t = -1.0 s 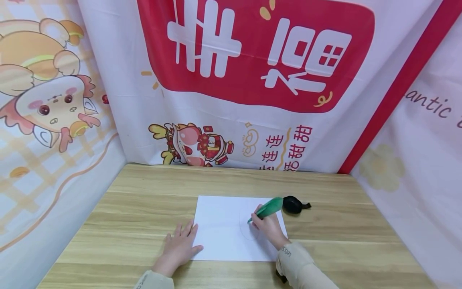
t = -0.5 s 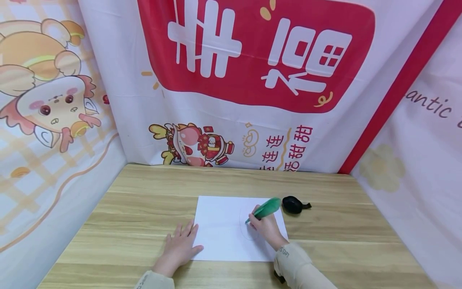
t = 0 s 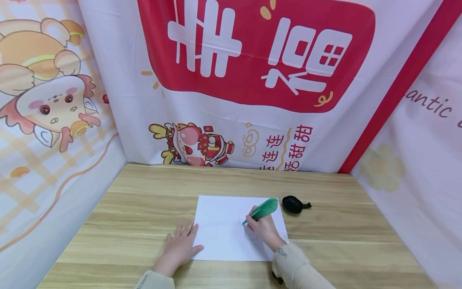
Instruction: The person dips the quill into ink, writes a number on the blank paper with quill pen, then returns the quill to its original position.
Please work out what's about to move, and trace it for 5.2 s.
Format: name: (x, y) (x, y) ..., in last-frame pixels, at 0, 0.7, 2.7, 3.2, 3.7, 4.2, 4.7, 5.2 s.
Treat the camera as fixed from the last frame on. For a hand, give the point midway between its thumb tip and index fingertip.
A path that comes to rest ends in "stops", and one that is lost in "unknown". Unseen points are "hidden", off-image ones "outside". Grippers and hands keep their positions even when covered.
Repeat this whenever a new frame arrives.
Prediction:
green feather quill pen: (262, 210) (261, 211) (275, 204) (281, 201) (287, 200) (297, 199) (304, 199) (310, 199)
right hand: (243, 216) (242, 218) (254, 209) (259, 206) (266, 204) (273, 202) (282, 201) (288, 201)

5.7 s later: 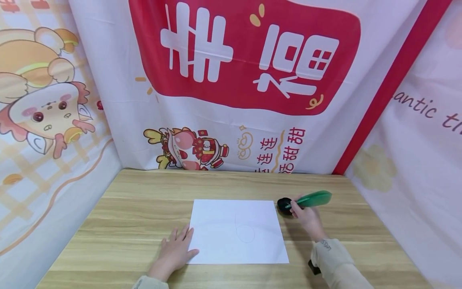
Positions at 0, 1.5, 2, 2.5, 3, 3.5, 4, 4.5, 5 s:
green feather quill pen: (310, 200) (322, 202) (323, 204) (321, 212) (316, 222) (313, 233) (308, 237) (304, 239) (302, 239)
right hand: (288, 202) (302, 202) (303, 201) (303, 205) (305, 208) (307, 213) (301, 218) (299, 223) (298, 223)

